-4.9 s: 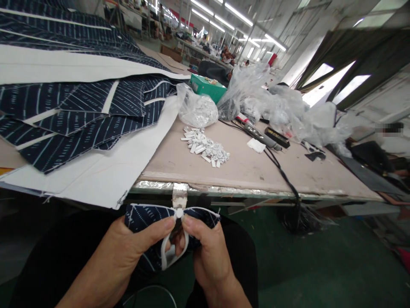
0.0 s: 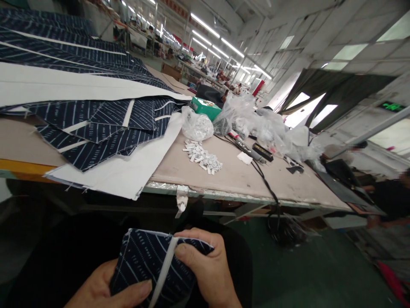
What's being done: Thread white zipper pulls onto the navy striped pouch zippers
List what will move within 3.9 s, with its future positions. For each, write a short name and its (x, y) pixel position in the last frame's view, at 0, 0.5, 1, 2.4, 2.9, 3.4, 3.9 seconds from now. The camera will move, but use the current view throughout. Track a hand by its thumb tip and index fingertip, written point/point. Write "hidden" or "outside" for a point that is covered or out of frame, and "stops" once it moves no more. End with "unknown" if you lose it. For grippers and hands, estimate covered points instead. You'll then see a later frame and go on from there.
navy striped zippered pouch panel: (160, 269) (159, 273) (159, 252) (165, 236) (164, 235) (166, 232) (171, 228)
right hand: (171, 253)/(171, 244) (182, 272)/(170, 274) (194, 236)/(188, 244) (187, 214)/(187, 232) (187, 211)/(188, 226) (186, 210)/(186, 225) (188, 225)/(184, 223)

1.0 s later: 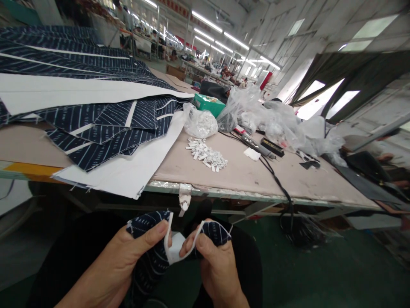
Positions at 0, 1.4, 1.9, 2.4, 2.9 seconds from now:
navy striped zippered pouch panel: (160, 252) (166, 235) (166, 234) (167, 232) (173, 227)
left hand: (171, 223)/(172, 235) (187, 210)/(184, 226) (185, 209)/(183, 222) (186, 206)/(182, 220) (179, 218)/(178, 228)
right hand: (196, 236)/(190, 244) (189, 213)/(190, 231) (189, 210)/(190, 225) (188, 209)/(188, 224) (190, 224)/(187, 222)

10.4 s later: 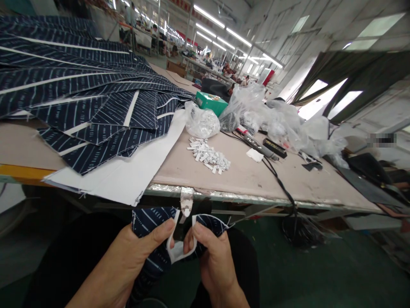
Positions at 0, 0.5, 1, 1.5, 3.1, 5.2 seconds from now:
navy striped zippered pouch panel: (160, 248) (164, 240) (165, 238) (166, 237) (170, 240) (181, 249)
left hand: (178, 221)/(173, 232) (183, 216)/(180, 228) (185, 215)/(182, 228) (186, 217)/(178, 228) (185, 219)/(181, 224) (180, 223)/(177, 234)
right hand: (193, 227)/(191, 251) (193, 221)/(191, 246) (191, 220)/(188, 242) (190, 219)/(188, 237) (190, 217)/(188, 230) (195, 219)/(195, 224)

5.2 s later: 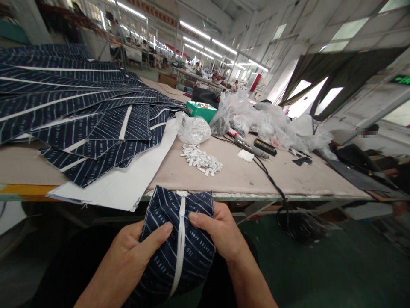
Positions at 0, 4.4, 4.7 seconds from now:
left hand: (176, 222)/(175, 235) (171, 273)/(171, 268) (179, 250)/(172, 264)
right hand: (189, 218)/(191, 223) (178, 257)/(179, 249) (177, 266)/(177, 261)

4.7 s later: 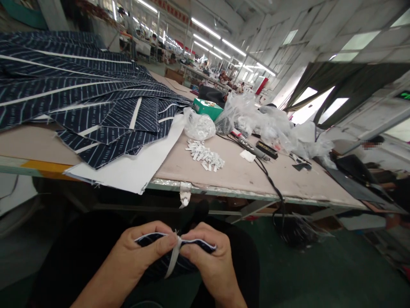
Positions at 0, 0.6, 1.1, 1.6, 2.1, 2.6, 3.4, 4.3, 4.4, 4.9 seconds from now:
navy striped zippered pouch panel: (170, 258) (168, 241) (164, 236) (165, 237) (166, 236) (170, 232) (178, 227) outside outside hidden
left hand: (183, 233)/(174, 246) (179, 222)/(176, 232) (183, 207)/(181, 220) (184, 208)/(179, 224) (185, 207)/(179, 223) (184, 204)/(177, 215) (179, 198)/(177, 207) unknown
right hand: (179, 248)/(179, 243) (182, 244)/(183, 244) (194, 212)/(194, 234) (190, 213)/(189, 229) (188, 209)/(187, 221) (189, 204)/(186, 215) (196, 196)/(191, 197) unknown

